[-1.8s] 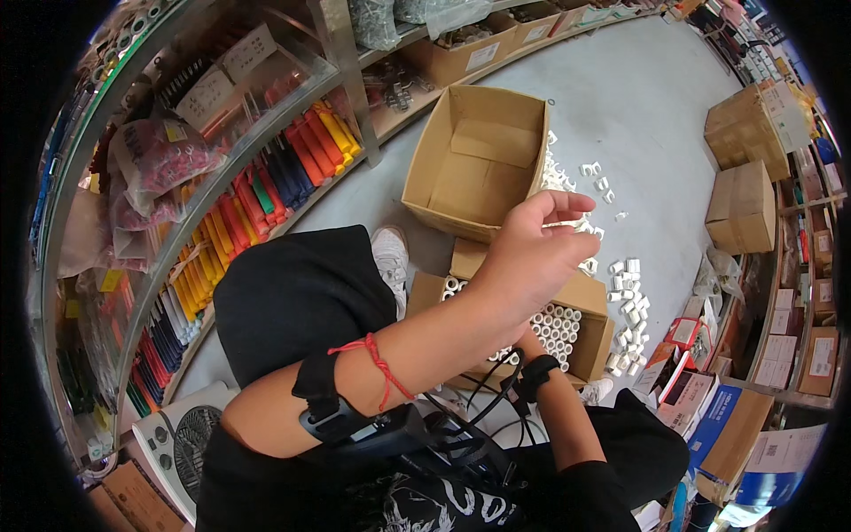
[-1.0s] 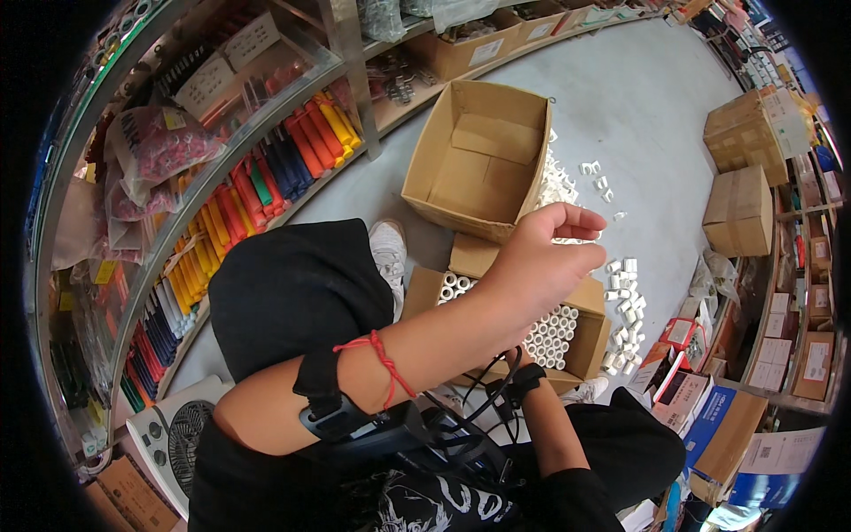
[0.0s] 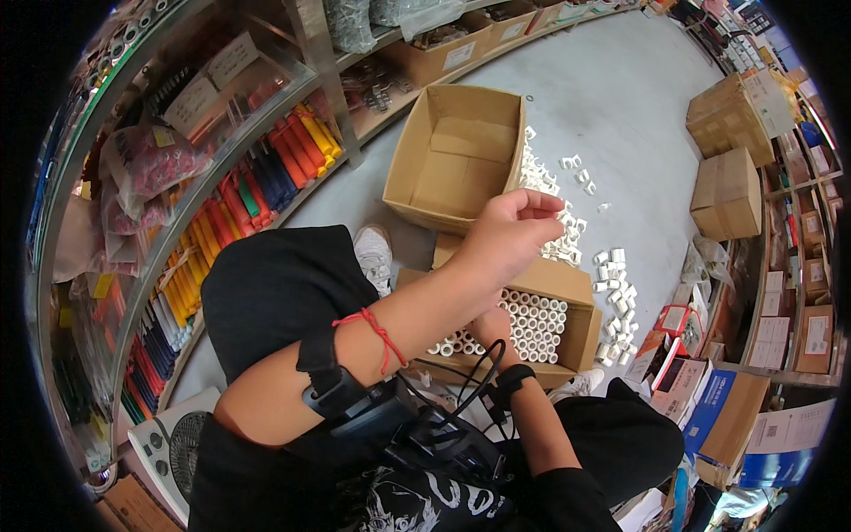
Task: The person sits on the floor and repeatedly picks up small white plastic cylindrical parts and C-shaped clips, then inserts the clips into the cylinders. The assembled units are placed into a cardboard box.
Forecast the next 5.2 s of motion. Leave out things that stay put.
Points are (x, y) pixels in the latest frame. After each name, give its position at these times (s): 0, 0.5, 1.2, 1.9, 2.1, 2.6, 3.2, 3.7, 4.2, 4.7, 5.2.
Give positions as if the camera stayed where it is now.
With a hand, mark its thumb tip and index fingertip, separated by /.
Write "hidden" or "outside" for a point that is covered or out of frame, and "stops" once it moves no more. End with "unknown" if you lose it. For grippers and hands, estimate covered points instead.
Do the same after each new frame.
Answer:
left hand: (566, 223)/(562, 209) (552, 228)/(555, 211) (547, 234)/(550, 216) (580, 272)/(616, 264) (583, 274)/(617, 265) (578, 274)/(606, 267) (576, 276)/(601, 269) (582, 268)/(607, 264) (575, 273)/(602, 264) (575, 274)/(602, 263) (597, 278)/(617, 256)
right hand: (463, 311)/(462, 288) (500, 304)/(515, 286) (556, 333)/(565, 334) stops

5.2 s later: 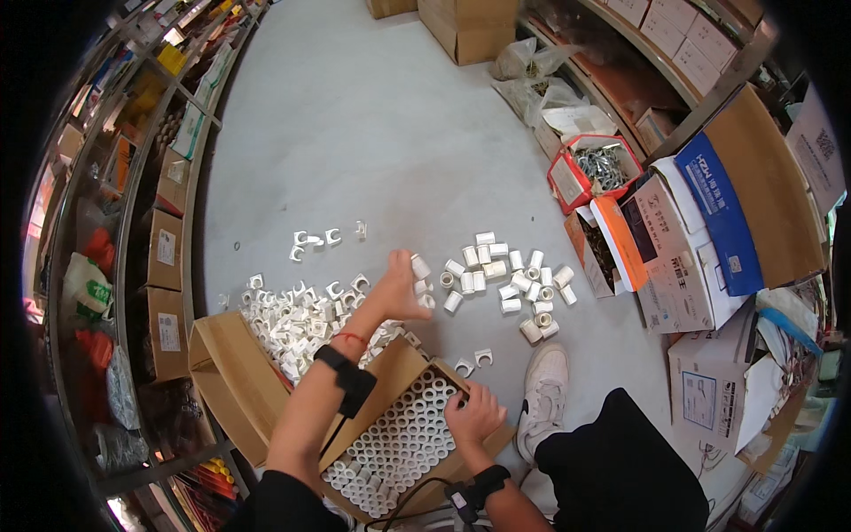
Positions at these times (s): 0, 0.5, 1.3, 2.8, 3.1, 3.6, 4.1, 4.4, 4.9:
handful of white plastic pipe couplings: (422, 282) hidden hidden outside outside outside outside outside outside
white plastic pipe coupling: hidden outside outside outside (355, 460) hidden hidden hidden hidden
left hand: (425, 307)/(414, 262) outside/(284, 522) unknown

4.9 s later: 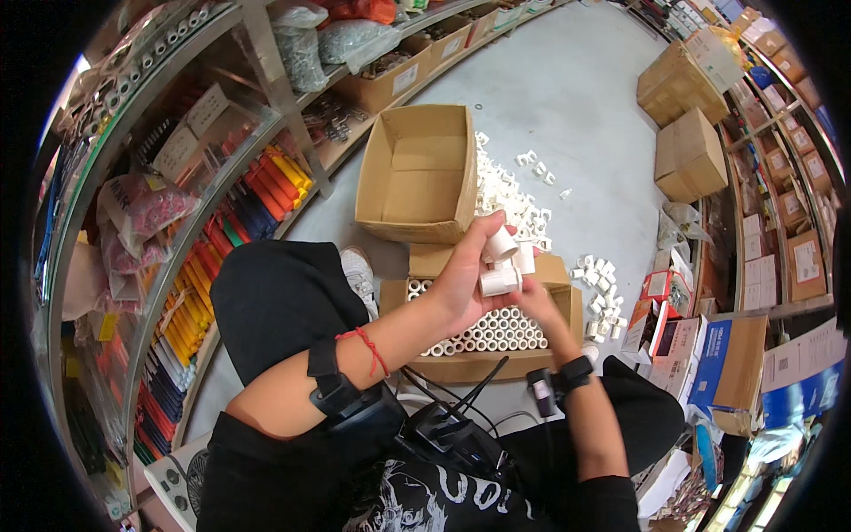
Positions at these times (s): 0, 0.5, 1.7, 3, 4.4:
handful of white plastic pipe couplings: (505, 262) (503, 277) (458, 281) (438, 290) (445, 295)
white plastic pipe coupling: (525, 257) (526, 271) (479, 297) (446, 332) hidden
left hand: (490, 211)/(519, 235) (494, 227)/(525, 252) (477, 270)/(469, 278) (455, 284)/(450, 288) (463, 291)/(458, 294)
right hand: (502, 287)/(497, 280) (528, 286)/(527, 264) (480, 295)/(480, 292) (442, 339)/(443, 329) (452, 328)/(451, 319)

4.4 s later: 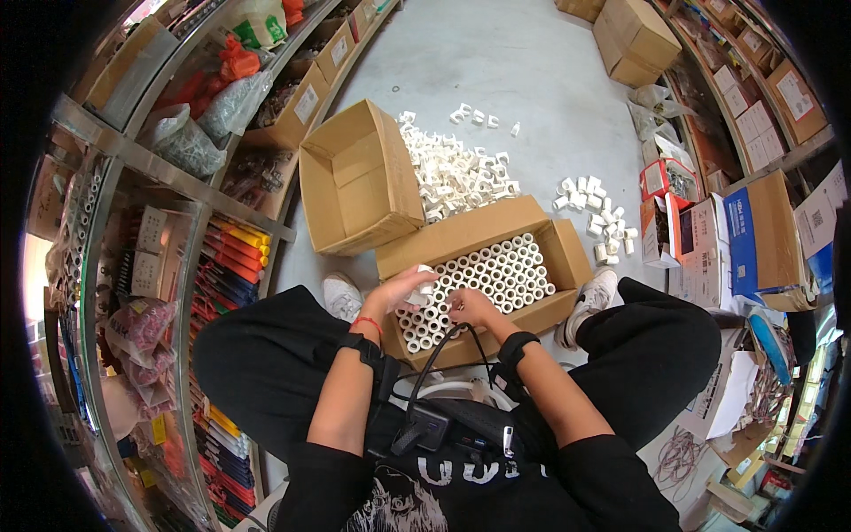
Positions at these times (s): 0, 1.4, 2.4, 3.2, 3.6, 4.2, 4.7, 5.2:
white plastic pipe coupling: hidden hidden hidden hidden hidden (428, 277) (445, 292) (446, 296)
left hand: (435, 274)/(436, 278) (424, 266)/(424, 265) (424, 267)/(424, 267) (430, 267)/(432, 274) (426, 268)/(430, 277) (421, 262)/(432, 278) (418, 269)/(426, 279) (418, 273)/(426, 282)
right hand: (451, 310)/(448, 302) (446, 310)/(452, 302) (450, 310)/(449, 301) (442, 288)/(441, 282) (443, 303)/(444, 303) (434, 287)/(431, 272) (448, 297)/(455, 285) (445, 300)/(447, 292)

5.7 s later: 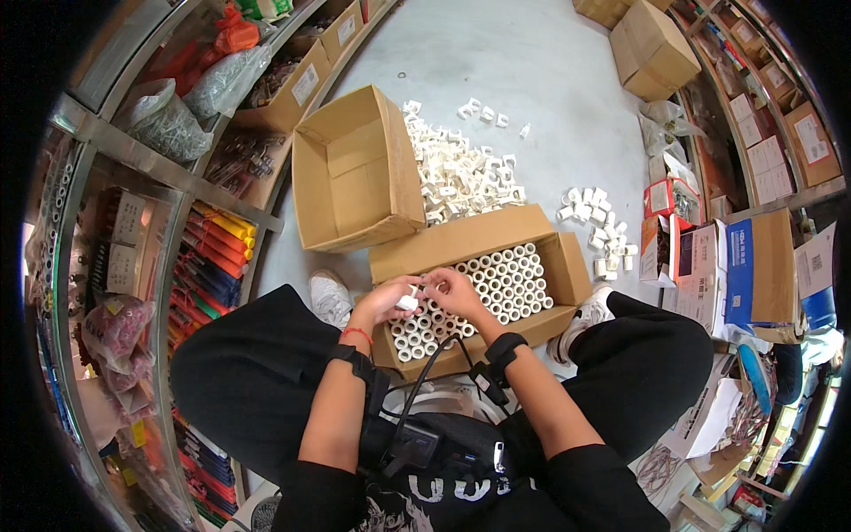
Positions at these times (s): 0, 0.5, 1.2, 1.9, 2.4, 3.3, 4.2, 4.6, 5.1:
white plastic pipe coupling: hidden hidden hidden (401, 297) (406, 291) (440, 276) (432, 279) stops
left hand: (416, 286)/(422, 285) (419, 280)/(429, 281) (423, 278)/(431, 282) (407, 281)/(415, 284) (409, 282)/(420, 274) (394, 280)/(404, 264) (391, 276)/(396, 265) stops
right hand: (428, 292)/(428, 284) (427, 295)/(424, 282) (434, 284)/(431, 279) (437, 288)/(441, 287) (426, 288)/(421, 278) (442, 278)/(452, 279) (433, 283)/(436, 275) stops

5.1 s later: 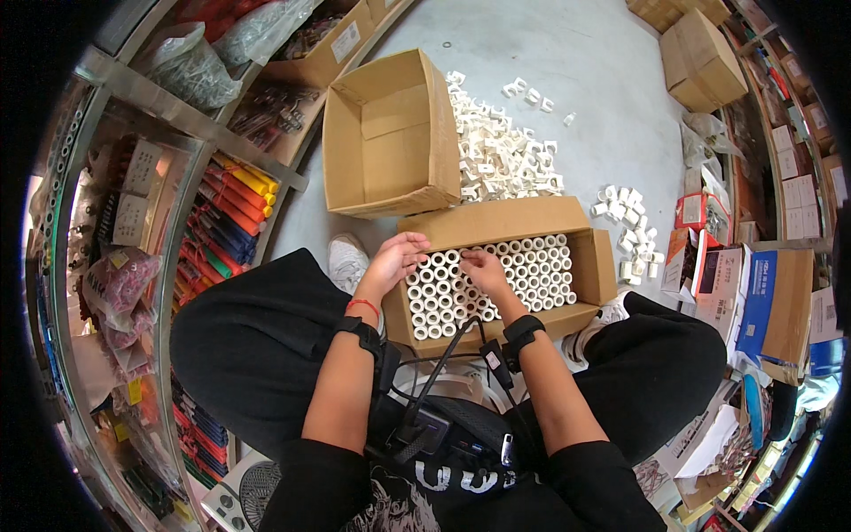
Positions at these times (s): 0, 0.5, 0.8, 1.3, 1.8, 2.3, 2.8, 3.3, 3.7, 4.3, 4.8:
handful of white plastic pipe couplings: hidden (605, 199) (605, 199) (605, 199) (601, 199) (596, 201) (597, 206) (596, 205) (596, 207) (597, 216) (640, 194)
left hand: (415, 244)/(423, 239) (425, 219)/(429, 208) (447, 212)/(452, 202) (516, 216)/(518, 215) (490, 217)/(490, 217) (489, 220)/(490, 220) (496, 221)/(495, 221) (494, 221)/(494, 223) (492, 221)/(493, 221) (494, 219)/(493, 220) (502, 194)/(504, 193)
right hand: (461, 261)/(463, 255) (576, 237)/(577, 234) (600, 259)/(607, 250) (581, 214)/(602, 192) (581, 216)/(595, 193) (580, 218)/(589, 194) (574, 220)/(591, 197) (579, 220)/(589, 201) (580, 221)/(592, 202) (584, 225)/(595, 210) (646, 188)/(642, 186)

